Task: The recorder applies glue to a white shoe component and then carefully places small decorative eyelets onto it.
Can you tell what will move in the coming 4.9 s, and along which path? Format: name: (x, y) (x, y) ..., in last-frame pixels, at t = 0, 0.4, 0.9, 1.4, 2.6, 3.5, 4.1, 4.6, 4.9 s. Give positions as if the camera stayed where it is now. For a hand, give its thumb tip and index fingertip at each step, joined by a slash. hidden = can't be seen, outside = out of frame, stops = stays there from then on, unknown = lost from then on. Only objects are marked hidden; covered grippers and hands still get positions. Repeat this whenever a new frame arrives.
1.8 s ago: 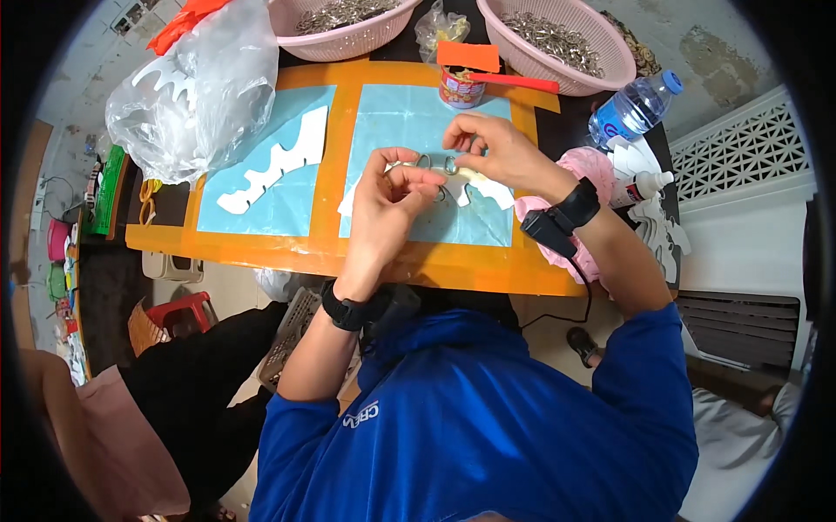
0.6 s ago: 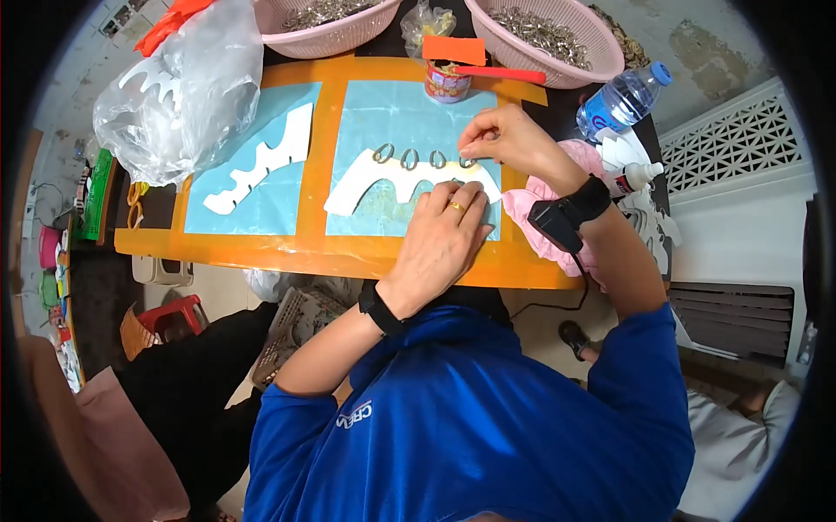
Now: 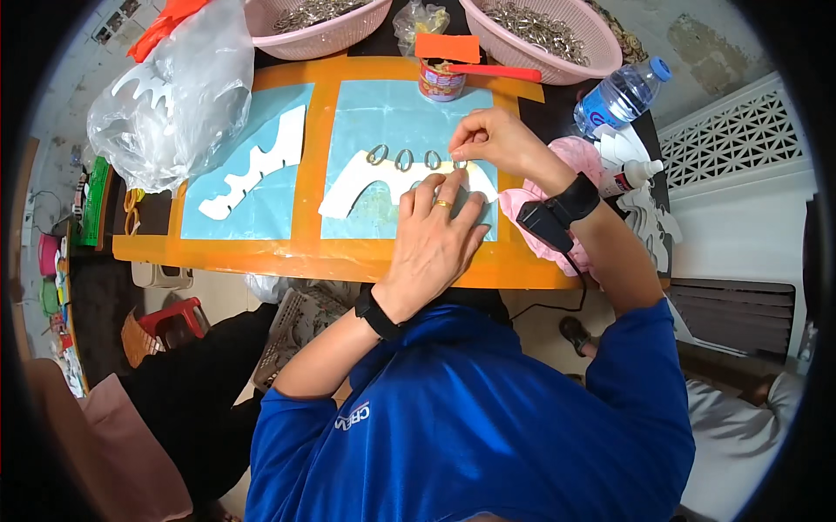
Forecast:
left hand: (482, 228)/(478, 200) (481, 228)/(479, 200) (481, 227)/(480, 198) (480, 228)/(479, 191) (474, 221)/(452, 169) (485, 237)/(478, 190) unknown
right hand: (457, 155)/(456, 152) (458, 157)/(458, 149) (458, 150)/(462, 144) (456, 154)/(462, 146) (462, 155)/(454, 134) stops

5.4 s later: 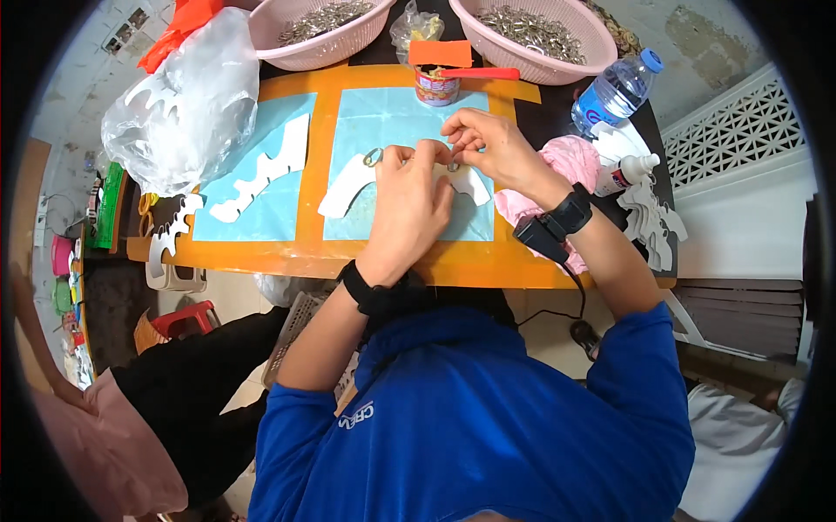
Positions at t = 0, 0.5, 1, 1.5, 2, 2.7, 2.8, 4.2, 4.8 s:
oval metal eyelet ring: (452, 164) (452, 163) (450, 162) (449, 161) (449, 161) (449, 161) (449, 161) (449, 161) (452, 134)
white scalloped shoe piece with eyelets: (358, 175) (358, 175) (358, 175) (358, 175) (358, 175) (358, 175) (358, 175) (401, 181) (404, 156)
left hand: (442, 184)/(441, 156) (436, 176)/(443, 141) (440, 169)/(446, 135) (337, 170)/(334, 146) (344, 176)/(338, 150) (356, 179)/(357, 144) (358, 178)/(359, 143) (404, 241)/(389, 190) (397, 185)/(365, 142)
right hand: (460, 155)/(448, 135) (461, 153)/(450, 138) (464, 158)/(451, 140) (459, 158)/(449, 141) (462, 163)/(446, 148) (487, 157)/(467, 152) (488, 158)/(468, 153) (480, 225)/(475, 208) (488, 164)/(487, 151)

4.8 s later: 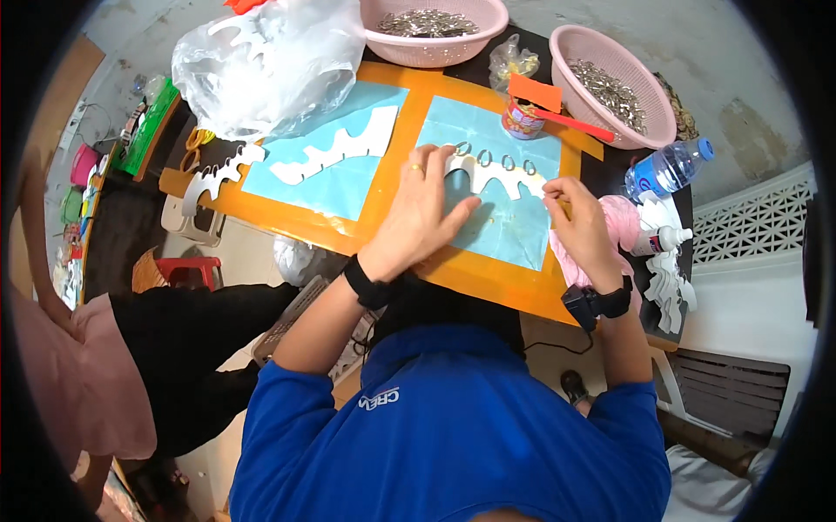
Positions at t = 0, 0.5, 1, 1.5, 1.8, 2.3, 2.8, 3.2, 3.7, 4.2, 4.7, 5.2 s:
white scalloped shoe piece with slits: (341, 149) (351, 136) (487, 249) (489, 235) stops
red-handled glue brush: (571, 123) (571, 123) (571, 123) (571, 123) (571, 123) (570, 101) (595, 113) (602, 123) (610, 129) (646, 103) (670, 98) (602, 181)
left hand: (470, 198)/(452, 150) (357, 152)/(347, 140) (444, 267)/(456, 236) (426, 242)/(449, 229) (436, 214)/(450, 177) (510, 123)/(527, 86) (509, 121)/(525, 90) (508, 117)/(527, 90) (502, 116)/(527, 91) (481, 93)/(523, 86) (502, 80)/(525, 60) (443, 124)/(457, 107)
right hand: (548, 202)/(551, 191) (554, 204)/(552, 193) (530, 235)/(532, 213) (525, 239)/(550, 200) (567, 172)/(608, 123) (556, 99)/(558, 106) (608, 99)/(591, 107) (640, 121)/(618, 121) (647, 126)/(627, 131) (697, 134)/(673, 119) (716, 148)/(699, 120) (664, 198)/(644, 186)

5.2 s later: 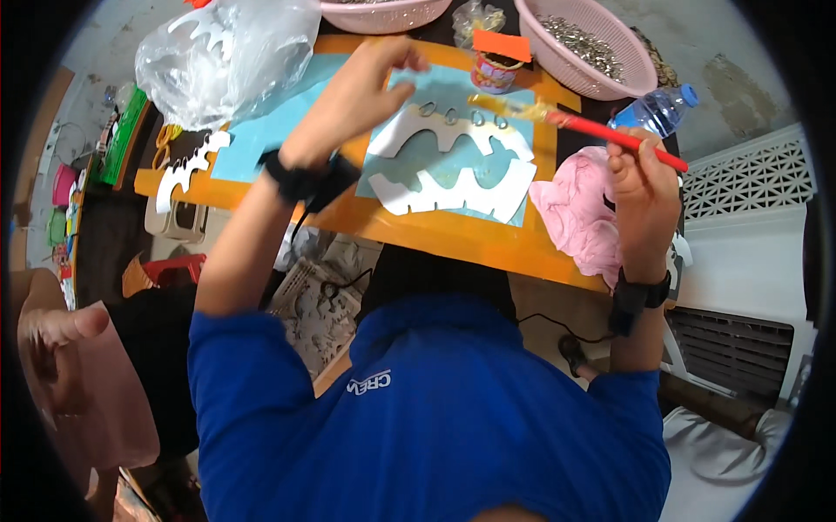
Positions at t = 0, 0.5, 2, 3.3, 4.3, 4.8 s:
red-handled glue brush: (579, 125) (501, 187) (511, 187) (532, 198) (546, 197) (565, 213)
left hand: (406, 84)/(419, 65) (367, 201)/(390, 191) (361, 189)/(389, 178) (365, 184)/(425, 155) (379, 179)/(428, 169) (397, 172)/(432, 162)
right hand: (649, 143)/(625, 131) (537, 196)/(532, 184) (543, 201)/(536, 185) (565, 215)/(558, 199) (579, 193)/(573, 188) (598, 213)/(593, 208)

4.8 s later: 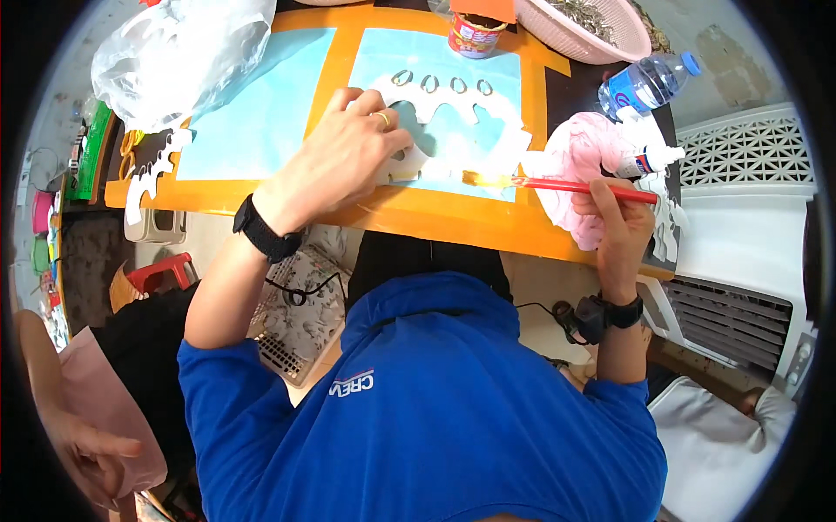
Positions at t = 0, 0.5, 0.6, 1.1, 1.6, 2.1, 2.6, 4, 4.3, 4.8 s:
red-handled glue brush: (560, 185) (559, 182) (559, 182) (568, 190) (584, 203) (651, 203) (597, 24) (580, 22) (581, 28) (603, 11)
left hand: (372, 151)/(410, 137) (415, 157)/(457, 146) (414, 159)/(457, 147) (413, 161)/(454, 148) (422, 157)/(454, 146) (438, 159)/(452, 146) (429, 130)/(449, 113) (480, 54)/(486, 9) (465, 59)/(488, 9) (447, 18)/(480, 6)
right hand: (596, 185)/(590, 179) (597, 171)/(590, 185) (598, 172)/(592, 192) (609, 179)/(604, 209) (622, 189)/(618, 219) (694, 222)/(696, 223) (617, 32)/(613, 22) (622, 17)/(611, 21) (625, 24)/(613, 32) (654, 26)/(637, 28)

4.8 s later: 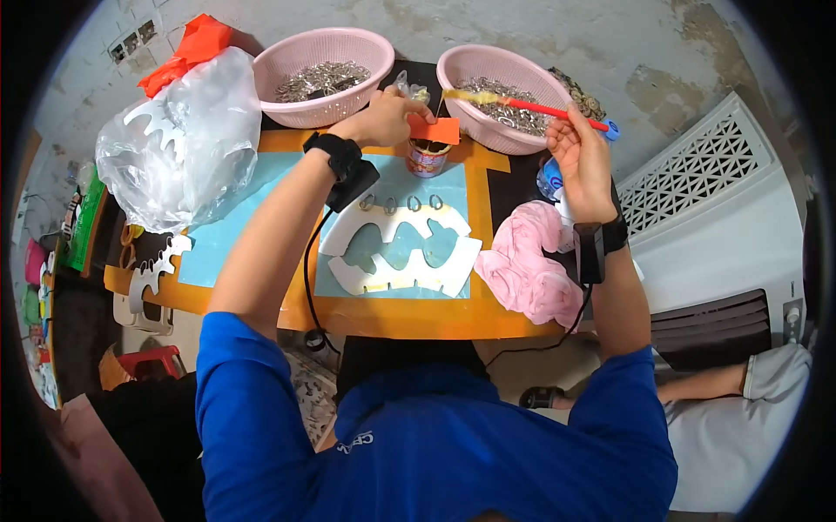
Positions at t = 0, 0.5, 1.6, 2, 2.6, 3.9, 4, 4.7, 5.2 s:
red-handled glue brush: (530, 107) (564, 93) (512, 273) (523, 283) (520, 324) (507, 329) (510, 328) (521, 337) (491, 324)
left hand: (403, 136)/(430, 120) (418, 117)/(433, 99) (376, 266)/(419, 242) (376, 266)/(418, 243) (398, 265)/(417, 244) (386, 261)/(417, 243) (386, 261)/(416, 243) (379, 260)/(419, 241) (383, 252)/(418, 240)
right hand: (575, 107)/(562, 114) (620, 121)/(604, 121) (533, 272)/(533, 263) (542, 286)/(541, 274) (535, 339)/(538, 327) (535, 368)/(526, 350) (538, 367)/(529, 348) (548, 370)/(537, 359) (523, 347)/(506, 340)

